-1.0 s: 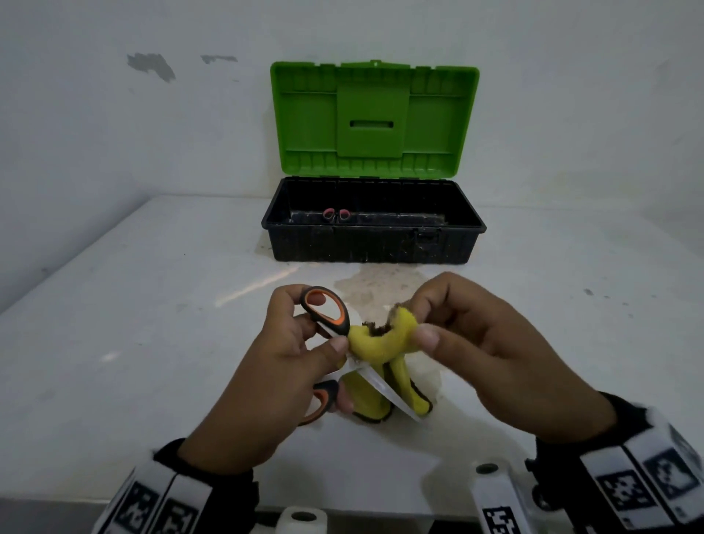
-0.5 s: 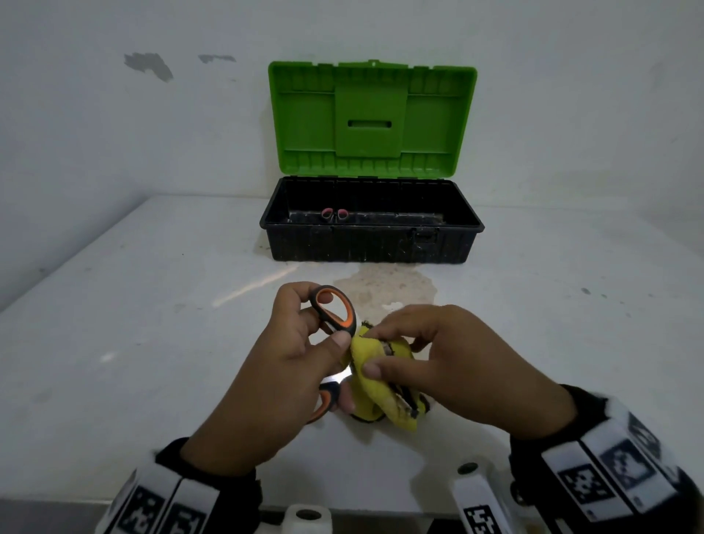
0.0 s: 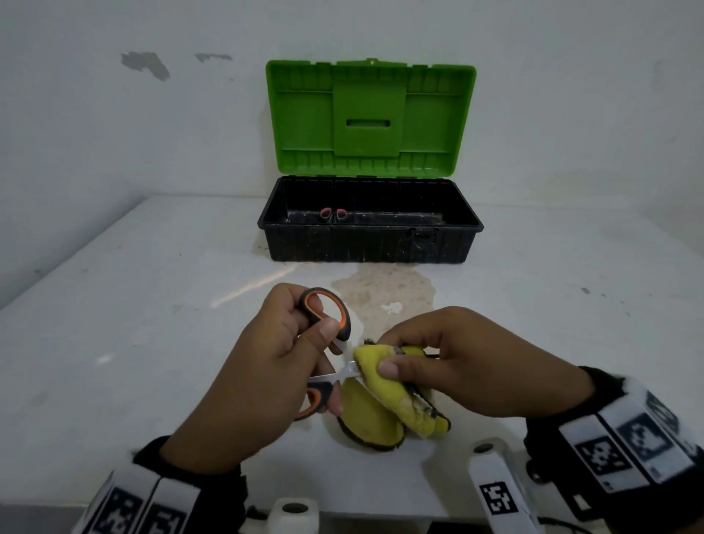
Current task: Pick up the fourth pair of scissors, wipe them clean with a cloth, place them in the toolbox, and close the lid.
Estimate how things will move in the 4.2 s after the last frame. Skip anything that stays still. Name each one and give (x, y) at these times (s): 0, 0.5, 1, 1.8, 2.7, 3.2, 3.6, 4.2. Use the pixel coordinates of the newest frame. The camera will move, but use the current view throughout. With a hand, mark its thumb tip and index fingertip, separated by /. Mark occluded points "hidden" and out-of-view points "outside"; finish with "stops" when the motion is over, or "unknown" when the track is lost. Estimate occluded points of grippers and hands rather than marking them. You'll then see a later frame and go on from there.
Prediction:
orange and black scissors: (349, 370) (329, 338) (353, 326) (359, 339) (316, 291) (358, 272) (369, 266) (365, 271)
yellow cloth with dark trim: (389, 396) (448, 347) (404, 357) (397, 382) (472, 354) (500, 325) stops
left hand: (324, 319)/(324, 318) (291, 291)/(294, 291) (313, 293)/(316, 298) (315, 306)/(317, 303) (260, 270)/(278, 266) (335, 262)/(331, 255) (339, 278)/(356, 282) (354, 300)/(360, 303)
right hand: (380, 361)/(372, 367) (476, 298)/(466, 322) (417, 311)/(400, 332) (376, 346)/(405, 344) (477, 305)/(495, 316) (429, 288)/(446, 319) (391, 294)/(391, 322) (373, 305)/(368, 329)

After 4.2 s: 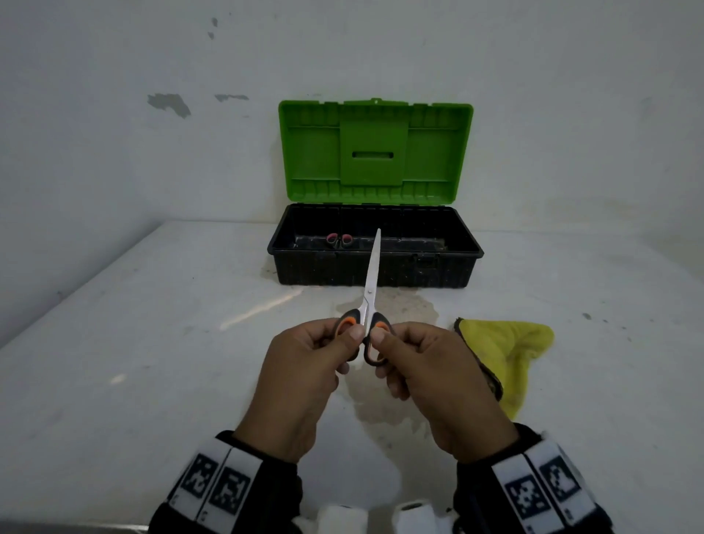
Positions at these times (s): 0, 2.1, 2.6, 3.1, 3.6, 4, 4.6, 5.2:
orange and black scissors: (370, 294) (384, 252) (384, 252) (384, 252) (384, 252) (384, 252) hidden hidden
green toolbox lid: (374, 153) (374, 153) (374, 153) (374, 153) (374, 151) (376, 154) (375, 204) (372, 222)

